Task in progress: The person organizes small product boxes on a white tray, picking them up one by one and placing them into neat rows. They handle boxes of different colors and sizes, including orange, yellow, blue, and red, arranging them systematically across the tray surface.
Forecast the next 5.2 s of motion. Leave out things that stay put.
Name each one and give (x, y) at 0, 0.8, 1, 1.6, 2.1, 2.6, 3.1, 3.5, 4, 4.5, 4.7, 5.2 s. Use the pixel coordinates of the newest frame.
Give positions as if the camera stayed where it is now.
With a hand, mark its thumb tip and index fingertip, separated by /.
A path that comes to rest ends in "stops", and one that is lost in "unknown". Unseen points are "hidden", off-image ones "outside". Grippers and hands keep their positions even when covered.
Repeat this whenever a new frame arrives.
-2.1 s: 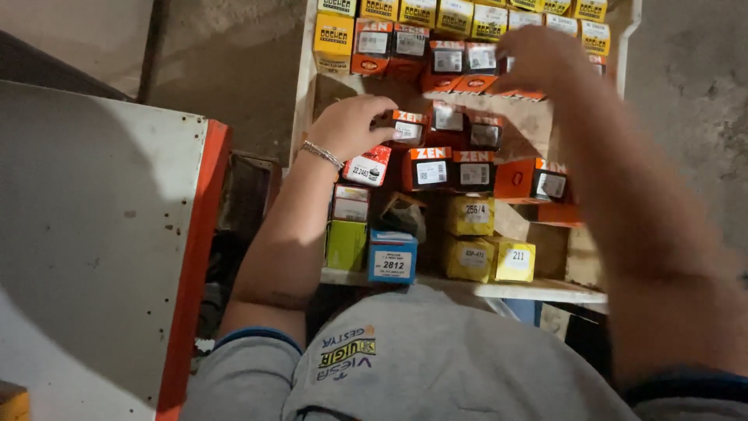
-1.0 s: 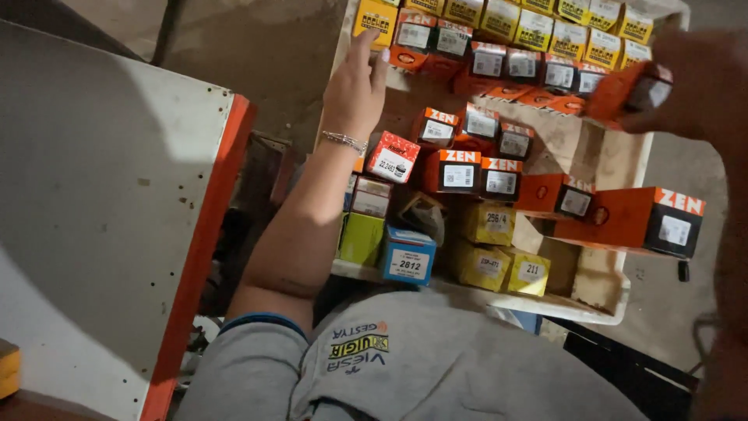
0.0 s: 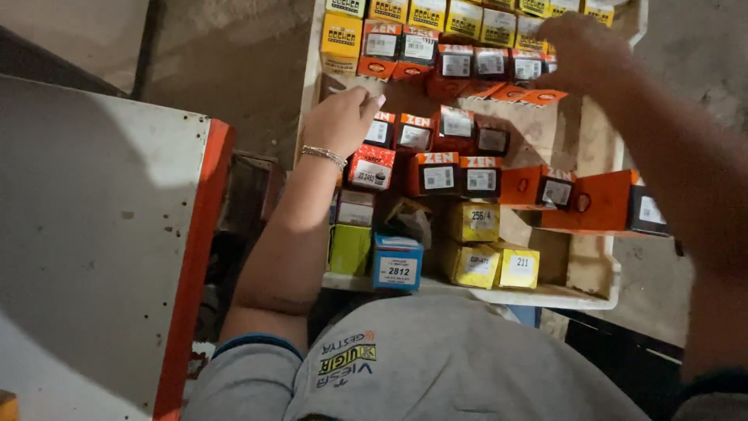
small orange-black ZEN box: (553, 72) (552, 86) (545, 95) (514, 57) (334, 109) hidden hidden hidden hidden hidden hidden hidden
small orange-black ZEN box: (524, 72) (524, 72) (524, 72) (524, 72) (524, 72) (524, 72) (514, 84) (582, 94) (606, 89) stops
small orange-black ZEN box: (489, 68) (489, 68) (489, 68) (489, 68) (489, 68) (489, 68) (489, 68) (489, 68) (489, 68) (488, 74) (494, 75) (561, 90)
left hand: (381, 99)/(364, 122) (376, 100)/(366, 116) (377, 99)/(365, 114) (296, 57)/(302, 46) (284, 59)/(282, 30) (328, 62)/(312, 33) (336, 65)/(320, 37) (338, 64)/(320, 36) (340, 62)/(321, 34) (345, 64)/(326, 38) stops
right hand: (525, 94)/(532, 37) (542, 107)/(556, 56) (535, 114)/(562, 75) (493, 96)/(536, 25) (327, 134)/(330, 107) (519, 103)/(522, 49) (512, 111)/(526, 54) (583, 120)/(607, 79) (492, 98)/(492, 42) (492, 103)/(497, 58) (508, 105)/(525, 70) (578, 113)/(578, 65)

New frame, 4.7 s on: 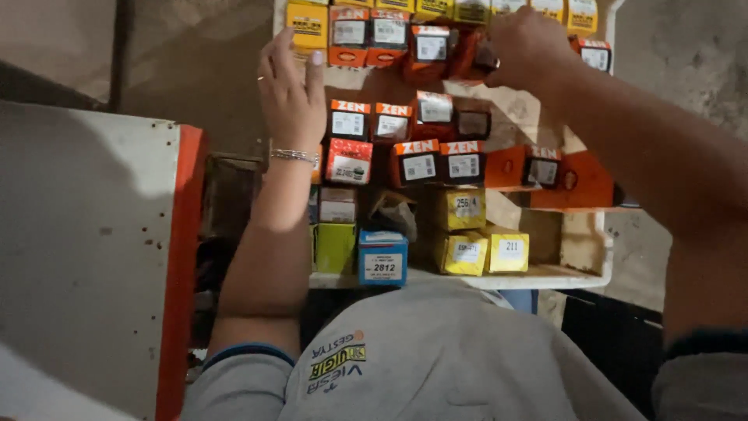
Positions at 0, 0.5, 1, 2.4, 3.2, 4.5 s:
small orange-black ZEN box: (472, 55) (543, 65) (551, 62) stops
left hand: (311, 59)/(291, 32) (311, 59)/(291, 33) (315, 60)/(297, 33) (330, 58)/(316, 45) (330, 65)/(318, 52) (336, 72)/(331, 71)
right hand: (489, 86)/(504, 47) (562, 87)/(559, 37) (585, 109)/(590, 79) (539, 243)/(539, 237) stops

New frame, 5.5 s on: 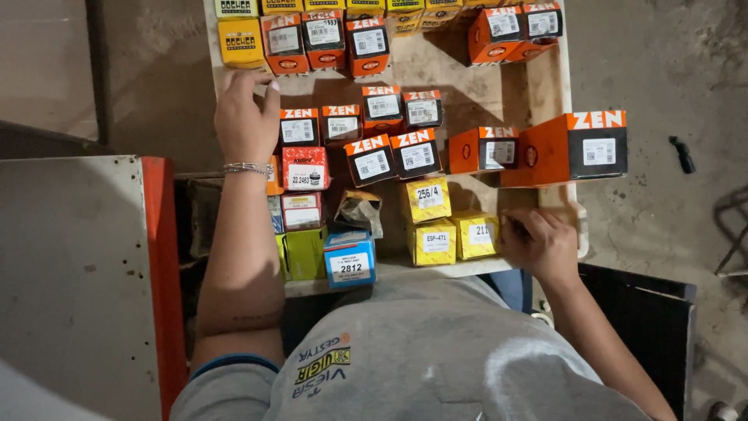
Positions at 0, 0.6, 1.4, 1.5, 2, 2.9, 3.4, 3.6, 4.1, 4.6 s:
small orange-black ZEN box: (368, 47) (368, 47) (368, 47) (368, 47) (368, 47) (455, 39) (443, 41) stops
worn orange-black ZEN box: (325, 39) (325, 39) (325, 39) (325, 39) (325, 39) (325, 39) (322, 42) (331, 39) (384, 44) (392, 52)
right hand: (507, 221)/(510, 217) (507, 221)/(509, 218) (507, 223)/(505, 218) (505, 222)/(506, 218) (365, 99)/(360, 54) (425, 34)/(420, 21) (326, 76)/(328, 15) (349, 69)/(351, 31) (380, 47)/(398, 19) (373, 97)/(358, 63)

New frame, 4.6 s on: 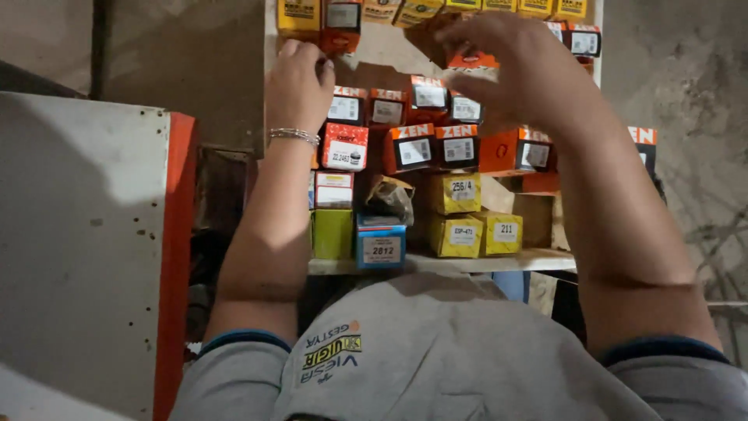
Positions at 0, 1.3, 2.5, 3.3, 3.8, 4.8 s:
medium orange-black ZEN box: (518, 152) (498, 156) (394, 35) (402, 33) (404, 42) (404, 42)
right hand: (451, 80)/(443, 44) (510, 178)/(508, 132) (393, 60)/(403, 8) (412, 61)/outside (511, 167)/(516, 137) (474, 183)/(469, 163)

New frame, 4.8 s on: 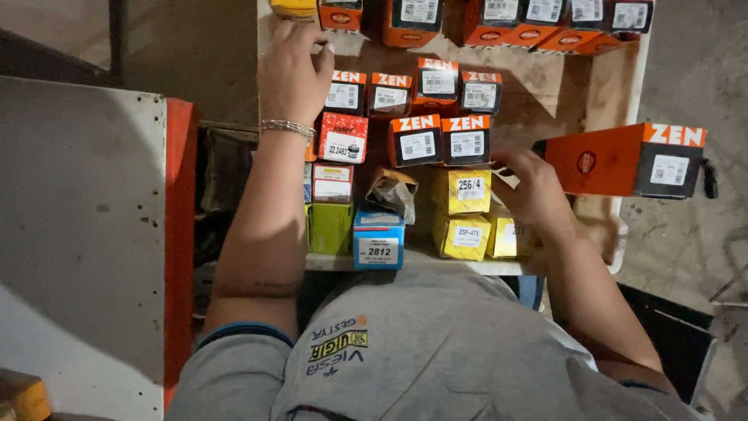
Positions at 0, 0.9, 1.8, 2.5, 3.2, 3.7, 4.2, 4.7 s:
worn orange-black ZEN box: (340, 12) (340, 12) (340, 12) (340, 12) (340, 12) outside (349, 10) (392, 21)
medium orange-black ZEN box: (414, 20) (414, 20) (414, 20) (403, 11) (436, 15) (455, 11) stops
right hand: (486, 179)/(482, 158) (489, 174)/(487, 155) (488, 178)/(484, 159) (411, 49)/outside (456, 10)/outside (348, 12)/outside (356, 42)/(356, 0) (406, 26)/(380, 5)

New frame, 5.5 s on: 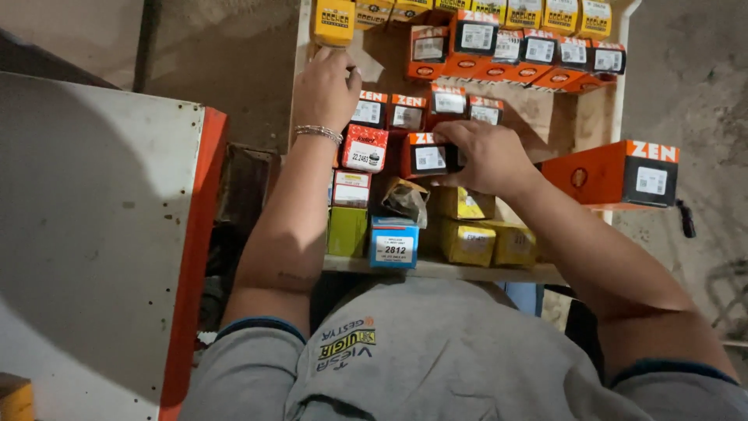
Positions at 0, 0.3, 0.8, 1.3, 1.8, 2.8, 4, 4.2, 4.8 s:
small orange-black ZEN box: (604, 63) (604, 63) (604, 63) (604, 63) (604, 63) (602, 62) (574, 109) (543, 127) hidden
pair of orange-black ZEN boxes: (438, 156) (439, 165) (410, 10) (378, 10) (372, 55) (374, 57) (371, 55) (370, 55) (380, 52)
left hand: (356, 68)/(350, 72) (355, 69)/(350, 72) (348, 67)/(343, 71) (349, 68)/(337, 39) (367, 77)/(343, 28) stops
right hand: (438, 179)/(439, 132) (444, 181)/(444, 139) (411, 52)/outside (391, 30)/outside (373, 86)/(374, 18) (573, 67)/(596, 41) (580, 133)/(581, 112) (561, 149)/(571, 123) (430, 64)/(404, 38)

